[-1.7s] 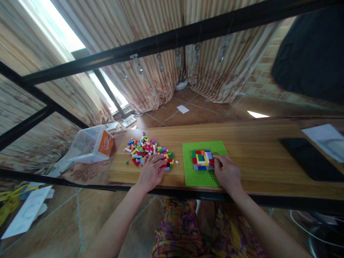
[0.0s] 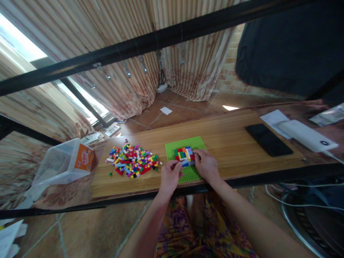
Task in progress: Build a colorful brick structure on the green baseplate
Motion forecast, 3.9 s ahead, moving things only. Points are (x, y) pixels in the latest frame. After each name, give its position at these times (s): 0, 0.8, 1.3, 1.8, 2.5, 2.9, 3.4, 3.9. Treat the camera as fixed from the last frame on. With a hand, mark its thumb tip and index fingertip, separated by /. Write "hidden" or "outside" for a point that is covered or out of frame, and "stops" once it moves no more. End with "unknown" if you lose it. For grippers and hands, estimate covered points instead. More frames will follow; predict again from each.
right hand: (197, 154)/(192, 154) (194, 156)/(192, 154) (191, 162)/(190, 159) (189, 161)/(188, 161) (190, 163)/(189, 160) (189, 161)/(188, 161) (188, 159)/(190, 157) (189, 159)/(191, 157)

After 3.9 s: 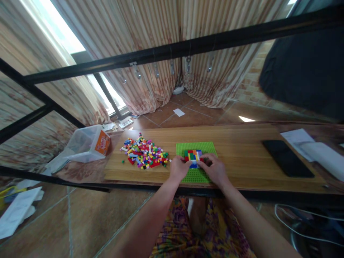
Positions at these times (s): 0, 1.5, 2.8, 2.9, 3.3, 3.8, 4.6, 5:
small light blue brick: hidden hidden hidden hidden (126, 144) (158, 155) (188, 161) (188, 161)
left hand: (191, 161)/(186, 162) (137, 172)/(138, 167) (127, 145)/(128, 140) (127, 146)/(129, 142) (127, 146)/(127, 144) (156, 155)/(157, 155) (186, 167)/(192, 162) (188, 166)/(191, 161)

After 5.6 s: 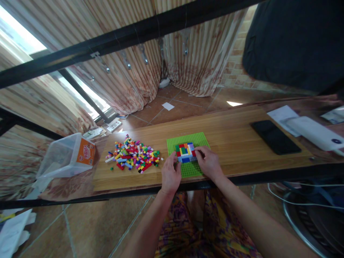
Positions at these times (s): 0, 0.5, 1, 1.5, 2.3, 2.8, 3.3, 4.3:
left hand: (179, 162)/(177, 152) (181, 168)/(180, 156) (182, 168)/(181, 157) (180, 170)/(181, 157) (183, 175)/(183, 161) (174, 175)/(171, 160) (124, 157)/(125, 151) (188, 162)/(189, 159)

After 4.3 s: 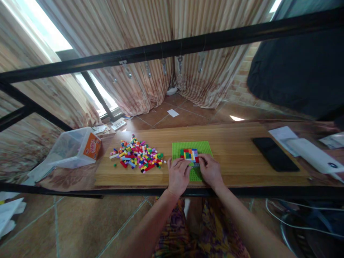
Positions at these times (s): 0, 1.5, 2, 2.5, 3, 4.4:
left hand: (190, 167)/(192, 164) (185, 161)/(182, 154) (185, 162)/(182, 154) (188, 161)/(181, 153) (191, 163)/(182, 154) (130, 153)/(130, 151)

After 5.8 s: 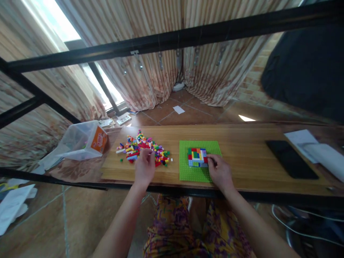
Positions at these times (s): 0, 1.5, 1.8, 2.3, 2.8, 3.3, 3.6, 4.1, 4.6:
small pale brick: (150, 153) (201, 162) (197, 163) (197, 162) hidden hidden hidden hidden hidden
left hand: (153, 153)/(153, 153) (201, 165)/(203, 165) (199, 166)/(200, 162) (199, 165)/(199, 161) (194, 171)/(195, 158) (202, 175)/(202, 164) (202, 176)/(202, 164) (165, 164)/(164, 156) (157, 160)/(158, 156)
right hand: (209, 159)/(206, 158) (205, 160)/(205, 156) (201, 162)/(205, 154) (199, 162)/(204, 152) (209, 151)/(208, 153) (209, 151)/(208, 154) (209, 156)/(208, 154) (207, 161)/(208, 157) (207, 158)/(207, 156)

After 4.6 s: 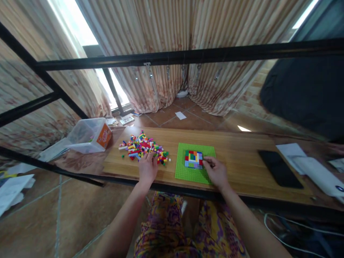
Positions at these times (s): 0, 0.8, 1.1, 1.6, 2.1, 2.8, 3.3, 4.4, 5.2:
green baseplate with brick structure: (196, 163) (196, 163) (196, 163) (196, 163) (196, 163) (196, 163) (196, 163) (205, 169) (194, 164)
left hand: (157, 158)/(158, 155) (197, 170)/(197, 165) (196, 170)/(199, 166) (199, 168)/(200, 165) (198, 167)/(199, 164) (197, 167)/(199, 164) (196, 173)/(200, 167) (174, 168)/(176, 162) (173, 168)/(177, 163)
right hand: (203, 161)/(203, 160) (205, 161)/(202, 159) (205, 161)/(203, 158) (205, 160)/(203, 158) (205, 160)/(203, 158) (200, 161)/(201, 160) (201, 162)/(199, 159) (207, 158)/(214, 152) (181, 155)/(187, 148)

